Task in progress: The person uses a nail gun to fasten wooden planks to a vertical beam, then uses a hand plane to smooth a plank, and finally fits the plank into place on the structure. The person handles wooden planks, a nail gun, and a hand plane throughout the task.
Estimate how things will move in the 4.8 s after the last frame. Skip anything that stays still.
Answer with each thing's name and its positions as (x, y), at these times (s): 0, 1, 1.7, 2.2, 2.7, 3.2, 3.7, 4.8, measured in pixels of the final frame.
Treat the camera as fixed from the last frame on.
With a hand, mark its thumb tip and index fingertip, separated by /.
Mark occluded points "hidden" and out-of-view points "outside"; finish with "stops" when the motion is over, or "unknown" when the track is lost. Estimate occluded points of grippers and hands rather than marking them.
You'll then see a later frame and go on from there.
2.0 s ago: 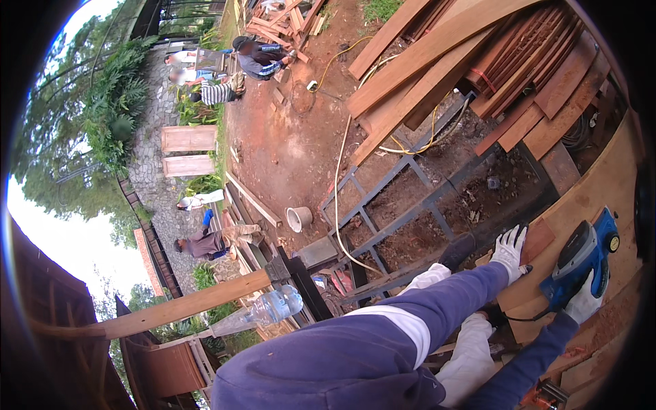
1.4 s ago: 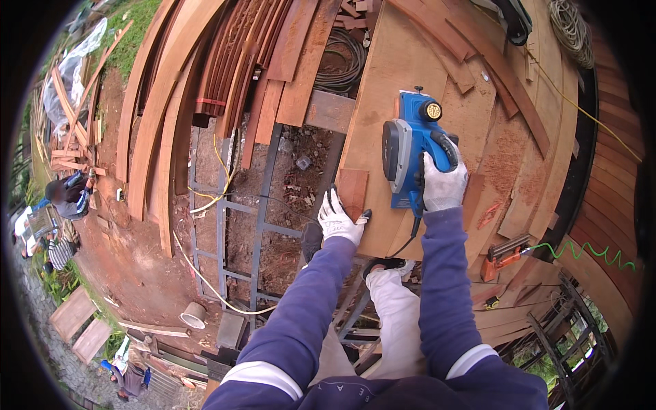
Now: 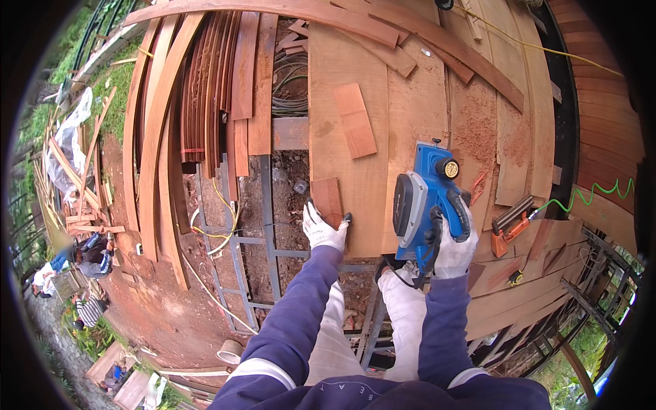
blue electric planer: (427, 203) (437, 197) (408, 198) (391, 194) (387, 190) (384, 205) (400, 205) (400, 205)
short light reddish plank: (355, 121) (348, 146) (327, 186) (313, 204) (313, 261) (304, 336) outside outside
left hand: (347, 218)/(306, 201) (333, 171)/(326, 162) (312, 194)/(309, 191) (305, 216)/(310, 213) (314, 261)/(322, 261) (310, 324)/(309, 309) (277, 405)/(288, 383) outside
right hand: (443, 216)/(454, 195) (445, 209)/(456, 188) (414, 207)/(421, 184) (396, 200)/(404, 178) (395, 182)/(403, 163) (396, 212)/(399, 188) (316, 383)/(321, 371) outside

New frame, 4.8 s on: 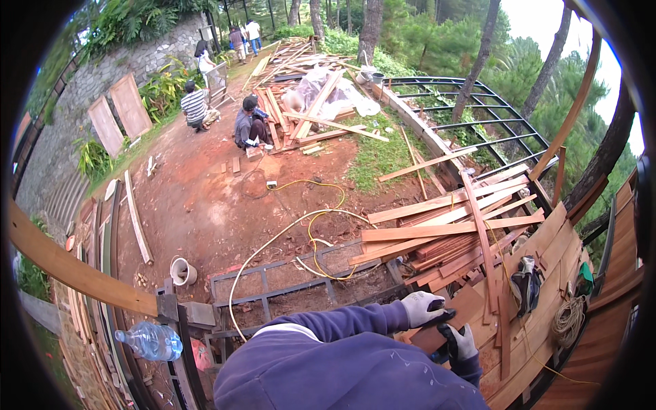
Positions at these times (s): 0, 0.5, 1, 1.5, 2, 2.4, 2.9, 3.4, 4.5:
short light reddish plank: (447, 321) (451, 320) (462, 326) (446, 354) (424, 354) (424, 373) outside outside outside
short dark brown plank: (455, 369) (455, 369) (455, 369) (455, 369) (455, 369) (455, 369) (455, 369) (455, 369) outside
left hand: (446, 313)/(438, 310) (450, 305)/(449, 305) (461, 308)/(458, 311) (435, 346)/(436, 347) (418, 343)/(418, 344) (428, 359)/(432, 361) outside/(398, 409) (411, 378)/(412, 374) (471, 408)/(469, 406)
right hand: (442, 332)/(446, 321) (448, 331)/(448, 320) (464, 328)/(455, 322) (439, 366)/(426, 364) outside outside outside outside outside

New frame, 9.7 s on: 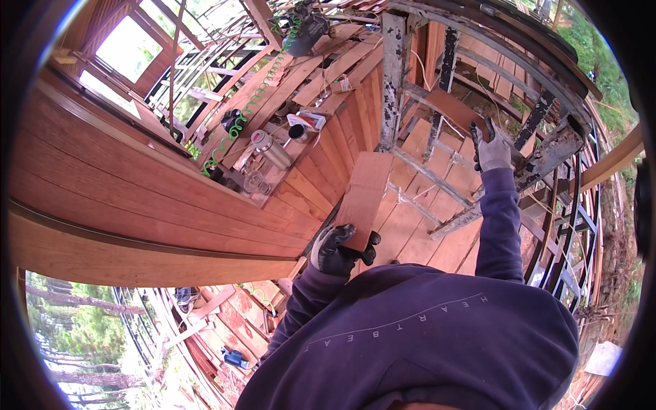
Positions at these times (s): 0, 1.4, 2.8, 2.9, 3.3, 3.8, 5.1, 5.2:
short light reddish plank: (363, 200) (291, 246) (284, 190) (283, 190) (282, 188) (284, 191) (305, 188) (307, 177)
wooden-handled claw hammer: hidden hidden (295, 182) (294, 182) (301, 173) (299, 189) (492, 30) (512, 29)
left hand: (347, 228)/(365, 223) (306, 264)/(309, 257) (295, 203)/(290, 201) (296, 201)/(291, 201) (293, 201)/(291, 203) (294, 203)/(293, 206) (286, 216)/(290, 210) (286, 206)/(294, 195)
right hand: (475, 128)/(488, 123) (538, 89)/(534, 65) (313, 206)/(314, 203) (310, 204)/(310, 201) (310, 198)/(310, 196) (316, 204)/(318, 201) (513, 57)/(521, 32) (531, 54)/(537, 34)

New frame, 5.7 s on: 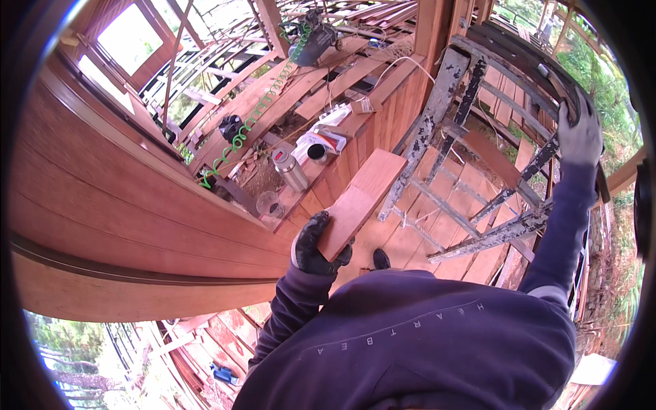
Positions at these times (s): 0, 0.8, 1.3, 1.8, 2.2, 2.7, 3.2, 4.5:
short light reddish plank: (360, 203) (338, 212) (317, 257) (295, 252) (299, 260) (283, 259) (275, 254) (249, 296)
short dark brown plank: (491, 158) (483, 145) (334, 236) (313, 259) (312, 265) (293, 264) (288, 257) (248, 301)
left hand: (347, 241)/(332, 215) (316, 253)/(305, 228) (314, 248)/(323, 236) (284, 254)/(288, 243) (282, 251)/(286, 245) (263, 254)/(275, 249) (264, 257)/(258, 249) (221, 289)/(250, 277)
right hand: (559, 103)/(570, 86) (488, 166)/(495, 129) (371, 245)/(332, 209) (314, 252)/(297, 231) (302, 244)/(290, 245) (308, 261)/(288, 249) (310, 268)/(286, 246) (293, 321)/(279, 294)

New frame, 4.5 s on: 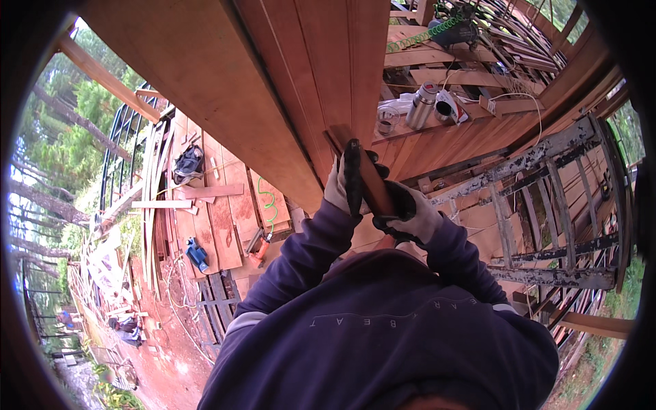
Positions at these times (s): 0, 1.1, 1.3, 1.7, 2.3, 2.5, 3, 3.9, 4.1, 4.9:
short light reddish plank: (357, 171) (396, 94) hidden hidden hidden hidden hidden hidden hidden hidden
short dark brown plank: (367, 172) (401, 99) hidden hidden hidden hidden hidden hidden hidden hidden
left hand: (349, 142)/(372, 154) (353, 49)/(380, 50) unknown
right hand: (383, 222)/(379, 190) (484, 62)/(463, 26) unknown

